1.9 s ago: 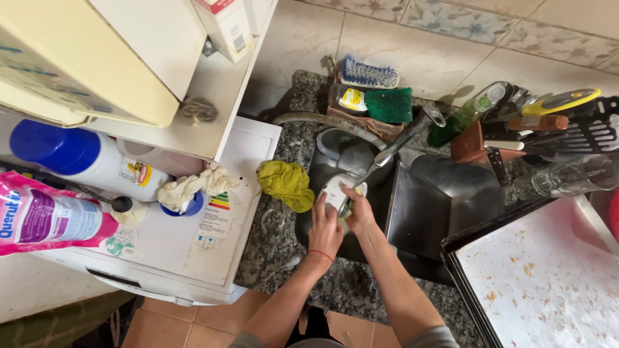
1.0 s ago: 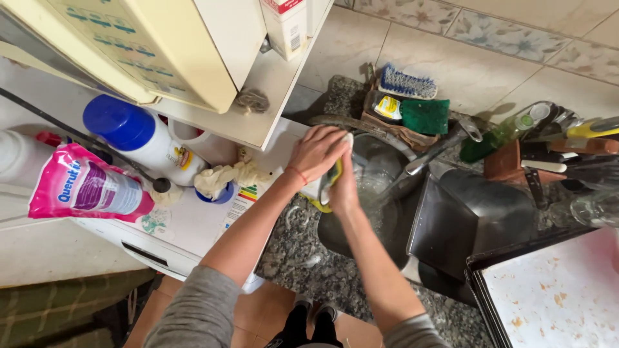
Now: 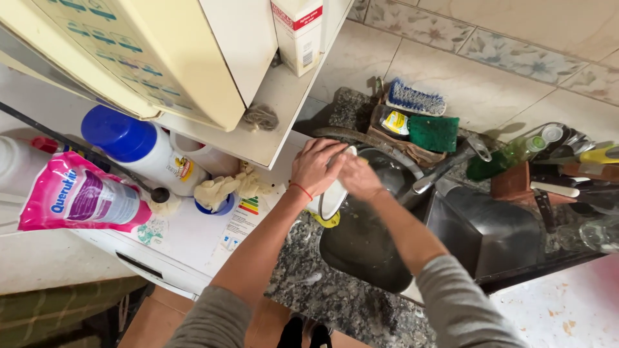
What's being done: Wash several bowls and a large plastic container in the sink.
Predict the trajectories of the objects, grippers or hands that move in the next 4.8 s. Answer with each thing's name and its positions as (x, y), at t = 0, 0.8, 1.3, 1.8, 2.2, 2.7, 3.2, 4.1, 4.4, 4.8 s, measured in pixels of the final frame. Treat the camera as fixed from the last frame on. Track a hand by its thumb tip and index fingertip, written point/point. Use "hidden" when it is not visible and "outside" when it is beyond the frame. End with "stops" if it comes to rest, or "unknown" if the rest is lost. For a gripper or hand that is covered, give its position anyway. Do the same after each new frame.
yellow and green sponge: (348, 179) (358, 170) (351, 179) hidden hidden hidden hidden hidden hidden (357, 183)
left hand: (343, 156)/(345, 145) (344, 156)/(348, 147) (334, 151)/(346, 147) (329, 151)/(342, 148) (329, 154)/(340, 150) (334, 152)/(345, 148) (338, 154)/(347, 152) (337, 155)/(346, 154) (344, 158)/(351, 155) (345, 158)/(353, 157)
right hand: (343, 176)/(337, 165) (335, 183)/(333, 170) (346, 176)/(356, 171) (332, 167)/(324, 158) (318, 168)/(324, 155) (319, 173)/(314, 163) (319, 203)/(318, 193) (329, 200)/(330, 198) (331, 187)/(324, 179) (348, 199)/(338, 194)

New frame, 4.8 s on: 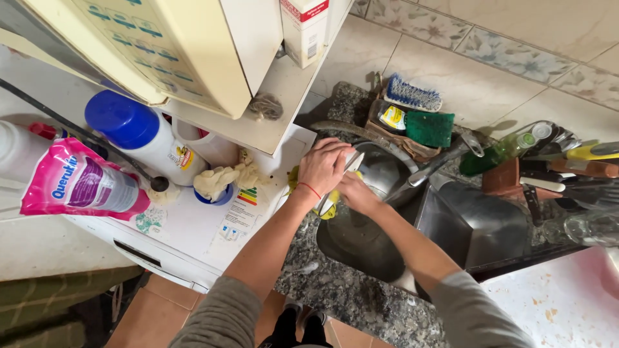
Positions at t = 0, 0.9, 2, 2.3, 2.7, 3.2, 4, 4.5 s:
white enamel pot: (335, 182) (336, 183) (362, 221) (355, 204) (364, 215) (345, 205) (388, 206) (373, 213)
yellow and green sponge: (354, 178) (340, 196) (397, 173) (364, 172) (390, 170) (358, 262) (372, 297) (372, 297)
left hand: (343, 153)/(351, 151) (342, 152)/(350, 151) (345, 181)/(349, 201) (348, 164)/(355, 173) (338, 184)/(349, 188) (316, 178)/(328, 179) (375, 183)/(381, 183) (329, 210)/(345, 204)
right hand: (344, 194)/(334, 189) (341, 203)/(334, 194) (391, 173)/(392, 164) (356, 185)/(359, 167) (396, 179)/(388, 164) (356, 281)/(353, 258) (391, 180)/(390, 169) (396, 176)/(394, 190)

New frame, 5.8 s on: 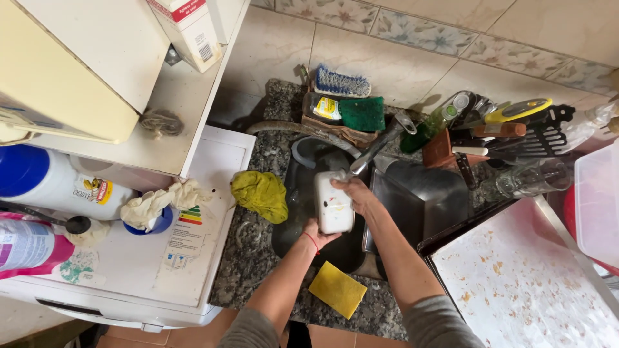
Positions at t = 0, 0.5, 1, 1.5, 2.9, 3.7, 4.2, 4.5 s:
white enamel pot: (334, 202) (317, 205) (320, 195) (342, 203) (336, 201) (336, 203) (327, 199) (333, 200)
left hand: (317, 212)/(330, 211) (308, 197)/(325, 191) (307, 184)/(322, 178) (301, 188)/(319, 196) (305, 187)/(305, 188) (304, 189)/(306, 190) (296, 178)/(297, 177) (301, 184)/(302, 185)
right hand: (333, 180)/(330, 180) (341, 193)/(341, 190) (333, 191)/(338, 191) (365, 180)/(371, 179) (362, 194)/(370, 189) stops

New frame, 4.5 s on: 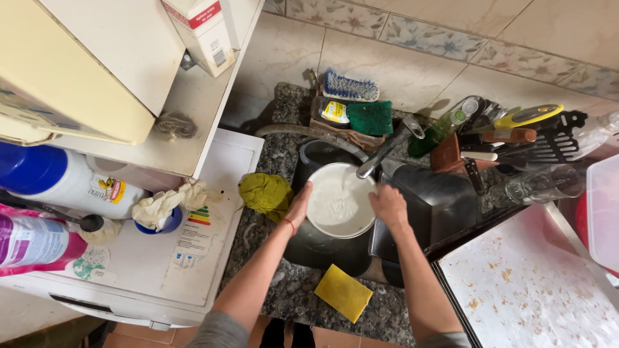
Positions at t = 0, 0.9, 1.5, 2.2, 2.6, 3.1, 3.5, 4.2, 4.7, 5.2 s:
white enamel pot: (341, 200) (329, 196) (358, 213) (408, 212) (420, 208) (429, 217) (438, 213) (415, 202) stops
yellow and green sponge: (343, 293) (343, 293) (343, 293) (343, 293) (343, 293) (343, 293) (343, 293) (343, 293) (346, 279) (376, 194)
left hand: (310, 184)/(311, 185) (331, 215)/(309, 186) (375, 199)/(378, 175) (411, 200)/(391, 179) (426, 197)/(408, 174) (437, 199)/(425, 186) (442, 203)/(432, 187) (322, 202)/(322, 197) (314, 209)/(312, 209) (323, 199)/(320, 198)
right hand: (372, 195)/(378, 193) (359, 180)/(345, 185) (387, 210)/(375, 201) (418, 235)/(414, 229) (433, 242)/(422, 230) (435, 243)/(428, 239) (435, 234)/(434, 238) (363, 214)/(370, 198) (330, 278)/(324, 236) (370, 176)/(366, 156)

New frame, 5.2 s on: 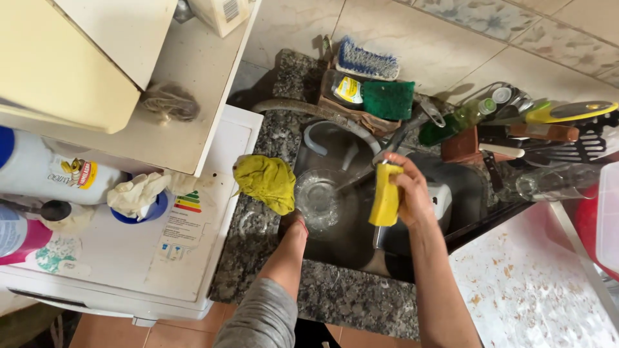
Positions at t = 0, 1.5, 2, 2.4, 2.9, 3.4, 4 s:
yellow and green sponge: (386, 194) (398, 202) (415, 186) (405, 168) (338, 243) (313, 243) (317, 239)
steel wool scrubber: hidden (328, 190) (383, 103) (374, 114) stops
chrome faucet lever: (432, 112) (432, 112) (432, 112) (426, 119) (435, 126) stops
left hand: (323, 193)/(319, 191) (327, 208)/(333, 195) (378, 112)/(386, 112) (367, 134)/(377, 125) (312, 200)/(309, 179) (311, 193)/(297, 178) (325, 186)/(318, 184)
right hand: (391, 181)/(386, 156) (420, 193)/(419, 177) (441, 176)/(443, 157) (413, 148)/(438, 118) (353, 227)/(350, 208) (329, 233)/(325, 230) (334, 229)/(330, 227)

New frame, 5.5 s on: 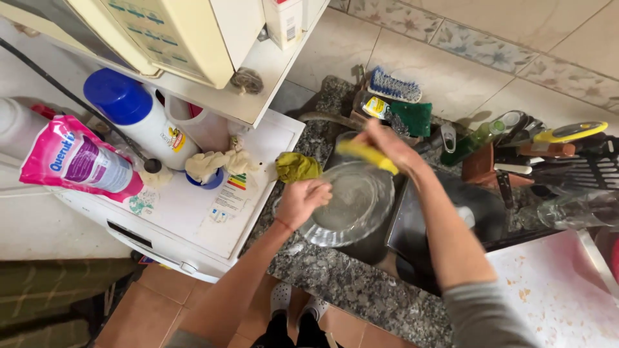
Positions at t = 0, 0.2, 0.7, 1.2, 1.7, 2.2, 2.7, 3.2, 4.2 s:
yellow and green sponge: (368, 156) (346, 165) (367, 197) (365, 176) (364, 198) (336, 178) (303, 190) (348, 197) (371, 233)
clear glass plate: (346, 203) (352, 200) (329, 177) (330, 204) (328, 178) (333, 206) (332, 203) (308, 212) (310, 232)
left hand: (326, 189)/(328, 186) (334, 176)/(332, 178) (295, 170)/(302, 172) (326, 177)/(327, 181) (295, 180)/(308, 187) (320, 241)/(322, 201) (313, 237)/(321, 201) (287, 220)/(294, 204) (325, 188)/(311, 190)
right hand: (381, 116)/(364, 132) (338, 190)/(340, 180) (353, 183)/(354, 178) (347, 176)/(340, 169) (361, 182)/(354, 180) (327, 180)/(348, 162) (299, 220)/(302, 202) (342, 191)/(352, 181) (377, 220)/(372, 221)

